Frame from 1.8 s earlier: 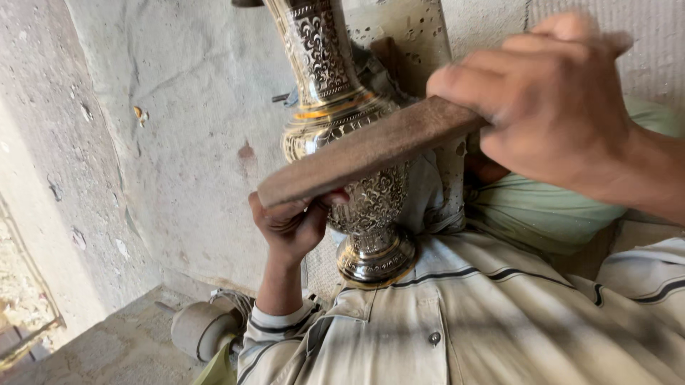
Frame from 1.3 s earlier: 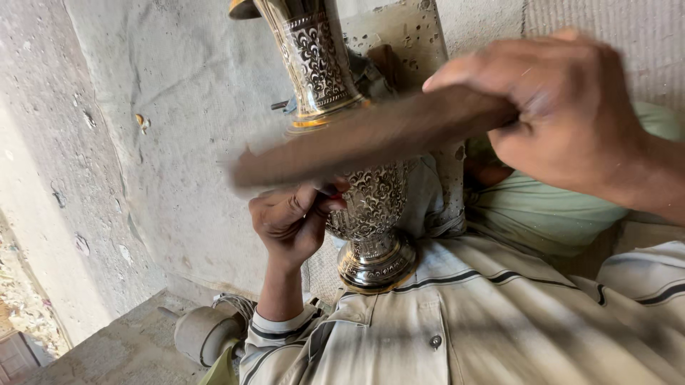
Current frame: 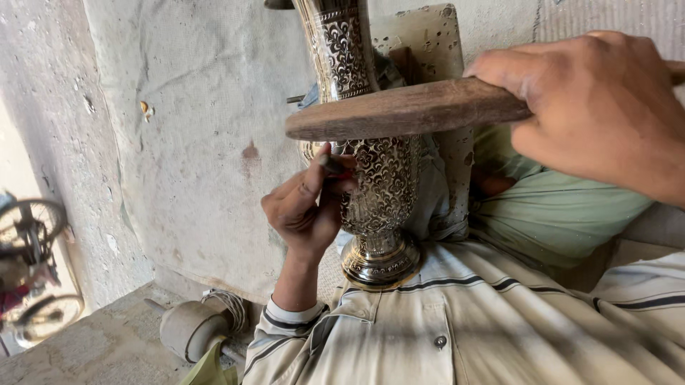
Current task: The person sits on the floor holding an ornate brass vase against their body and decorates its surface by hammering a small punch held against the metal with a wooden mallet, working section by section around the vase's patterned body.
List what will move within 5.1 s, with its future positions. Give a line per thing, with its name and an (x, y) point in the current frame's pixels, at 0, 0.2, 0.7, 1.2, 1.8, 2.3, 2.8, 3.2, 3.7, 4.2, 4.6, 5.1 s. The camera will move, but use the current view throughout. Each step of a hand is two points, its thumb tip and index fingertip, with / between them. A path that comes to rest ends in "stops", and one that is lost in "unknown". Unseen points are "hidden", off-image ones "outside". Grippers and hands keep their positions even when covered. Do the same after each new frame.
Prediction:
wooden mallet stick: (449, 104) (456, 91) (432, 101) (418, 55) (427, 111) (423, 75) (445, 100) (417, 52) (434, 88) (394, 56) (374, 88) (358, 64)
small metal punch with red band: (335, 168) (338, 168) (337, 171) (337, 172) (337, 172) (335, 170) (342, 172) (341, 156) (342, 148) (339, 149) (327, 155) (318, 159)
left hand: (338, 180)/(338, 152) (341, 175)/(334, 145) (340, 175)/(337, 154) (342, 178)/(333, 156) (347, 178)/(341, 159) (341, 179)/(333, 152) (337, 175)/(333, 146) (334, 172)/(338, 139) (345, 163)/(330, 123) (337, 160)/(331, 132) (341, 164)/(330, 141) (331, 167)/(320, 144)
right hand: (520, 104)/(497, 93) (512, 91)/(483, 69) (488, 81)/(468, 76) (487, 94)/(454, 69) (495, 97)/(468, 73) (495, 92)/(463, 75) (506, 80)/(480, 65) (485, 70)/(454, 54) (485, 103)/(473, 74) (459, 73)/(422, 45) (447, 81)/(415, 58) (438, 90)/(414, 51)

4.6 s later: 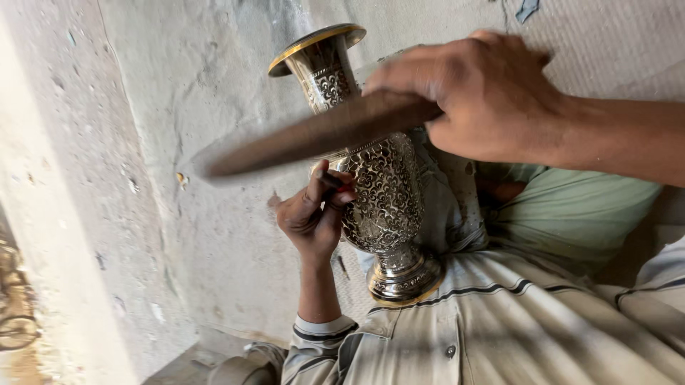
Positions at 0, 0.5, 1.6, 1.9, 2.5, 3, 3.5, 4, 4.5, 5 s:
wooden mallet stick: (359, 121) (344, 105) (391, 136) (382, 127) (375, 91) (413, 116) (389, 122) (385, 119) (384, 68) (414, 136)
left hand: (347, 189)/(333, 169) (339, 193)/(326, 174) (336, 190)/(326, 172) (338, 190)/(328, 174) (337, 182)/(325, 161) (345, 178)/(328, 151) (345, 183)/(330, 162) (348, 188)/(332, 165) (349, 187)/(337, 158) (346, 187)/(337, 164)
right hand: (416, 107)/(385, 94) (412, 115)/(386, 89) (437, 111)/(404, 97) (435, 110)/(401, 90) (419, 96)/(403, 76) (462, 103)/(435, 91) (425, 108)/(411, 86) (442, 111)/(425, 101) (444, 115)/(438, 100) (463, 124)/(448, 112)

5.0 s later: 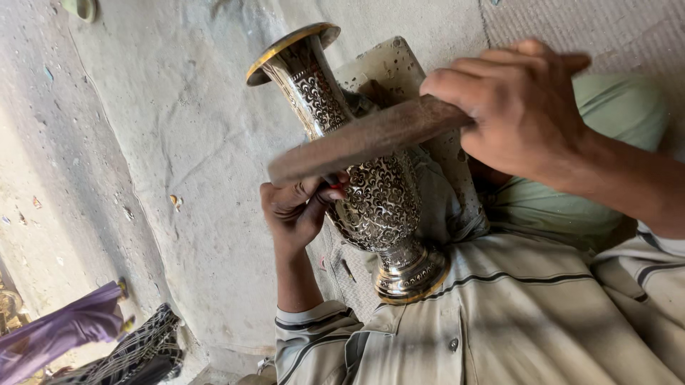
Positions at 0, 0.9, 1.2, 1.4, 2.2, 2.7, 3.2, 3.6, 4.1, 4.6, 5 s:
wooden mallet stick: (401, 126) (421, 102) (460, 35) (449, 33) (428, 98) (445, 97) (466, 98) (474, 99) (462, 122) (467, 111) (453, 117)
small metal punch with red band: (332, 181) (333, 174) (329, 167) (334, 165) (346, 163) (348, 162) (350, 165) (353, 164) stops
left hand: (339, 187)/(326, 164) (340, 187)/(330, 161) (343, 179)/(323, 150) (345, 179)/(328, 151) (348, 179)/(346, 147) (339, 176)/(347, 153) (341, 180)/(348, 157) (336, 178)/(350, 155) (330, 178)/(350, 153) (334, 175)/(352, 153) (333, 176)/(351, 143)
right hand: (450, 108)/(433, 97) (467, 109)/(445, 95) (439, 90)/(427, 67) (440, 91)/(434, 72) (456, 105)/(446, 91) (472, 121)/(457, 103) (471, 128)/(465, 124) (475, 137)/(469, 131) (491, 137)/(483, 124) (480, 135)/(474, 125) (485, 117)/(479, 112)

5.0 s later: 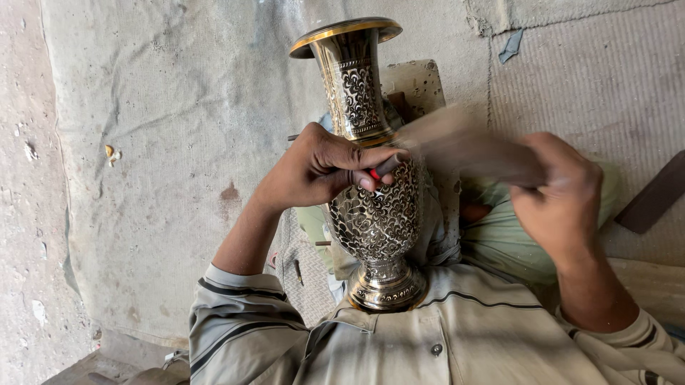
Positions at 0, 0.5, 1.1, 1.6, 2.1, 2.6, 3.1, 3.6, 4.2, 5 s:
wooden mallet stick: (482, 153) (466, 126) (535, 76) (454, 125) (447, 137) (551, 104) (459, 154) (514, 130) (451, 146) (452, 128)
small metal punch with red band: (384, 167) (381, 161) (381, 152) (380, 157) (378, 161) (379, 163) (379, 165) (381, 164) (382, 160) (382, 151)
left hand: (352, 176)/(393, 149) (375, 179)/(391, 135) (375, 176)/(391, 134) (370, 176)/(387, 143) (368, 179)/(388, 152) (364, 179)/(389, 147) (363, 178)/(391, 148) (359, 177)/(391, 148) (370, 177)/(391, 139) (371, 173)/(391, 135)
right hand: (510, 162)/(510, 155) (497, 140)/(499, 129) (480, 134)/(488, 105) (477, 143)/(474, 128) (479, 153)/(480, 130) (484, 160)/(492, 138) (491, 160)/(496, 149) (492, 157)/(495, 149) (482, 157)/(487, 143) (469, 147)/(471, 135)

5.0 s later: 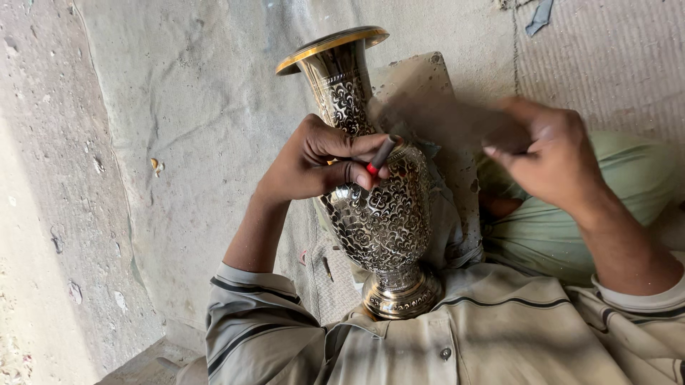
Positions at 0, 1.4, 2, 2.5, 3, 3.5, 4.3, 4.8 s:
wooden mallet stick: (462, 122) (556, 84) (519, 104) (569, 84) (471, 109) (526, 70) (491, 95) (498, 97)
small metal punch with red band: (380, 157) (378, 164) (381, 162) (381, 151) (380, 143) (378, 147) stops
left hand: (371, 180)/(387, 140) (364, 185)/(386, 148) (364, 182)/(388, 148) (369, 177)/(388, 139) (368, 167)/(385, 128) (368, 170)/(385, 129) (363, 170)/(382, 134) (362, 170)/(383, 135)
right hand: (484, 141)/(483, 129) (490, 153)/(498, 134) (494, 150)/(495, 134) (485, 147)/(492, 124) (494, 146)/(497, 123) (482, 141)/(483, 115) (487, 140)/(481, 124) (489, 142)/(485, 123)

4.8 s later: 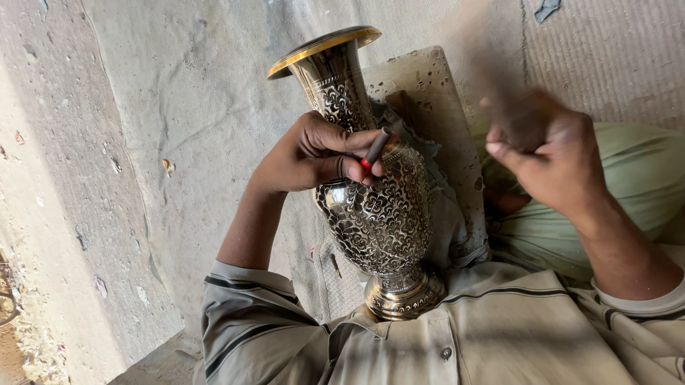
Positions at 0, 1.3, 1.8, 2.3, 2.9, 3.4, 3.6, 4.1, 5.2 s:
wooden mallet stick: (503, 91) (464, 114) (375, 347) outside (609, 139) (610, 105) (527, 133) (518, 129) (485, 149)
small metal punch with red band: (375, 151) (382, 146) (280, 129) (319, 115) (397, 165) (396, 170) (398, 169) (400, 168) (397, 173)
left hand: (360, 172)/(379, 137) (369, 168)/(388, 131) (298, 153)/(286, 110) (328, 144)/(320, 92) (376, 188)/(403, 161) (374, 195)/(394, 174) (376, 194)/(400, 169) (379, 192)/(403, 169) (377, 197)/(406, 175)
right hand: (494, 138)/(489, 119) (490, 146)/(489, 130) outside/(404, 321) outside (513, 233)/(556, 171) (531, 170)/(570, 137) (524, 178)/(540, 144) (519, 164)/(527, 135) (504, 161)/(522, 141)

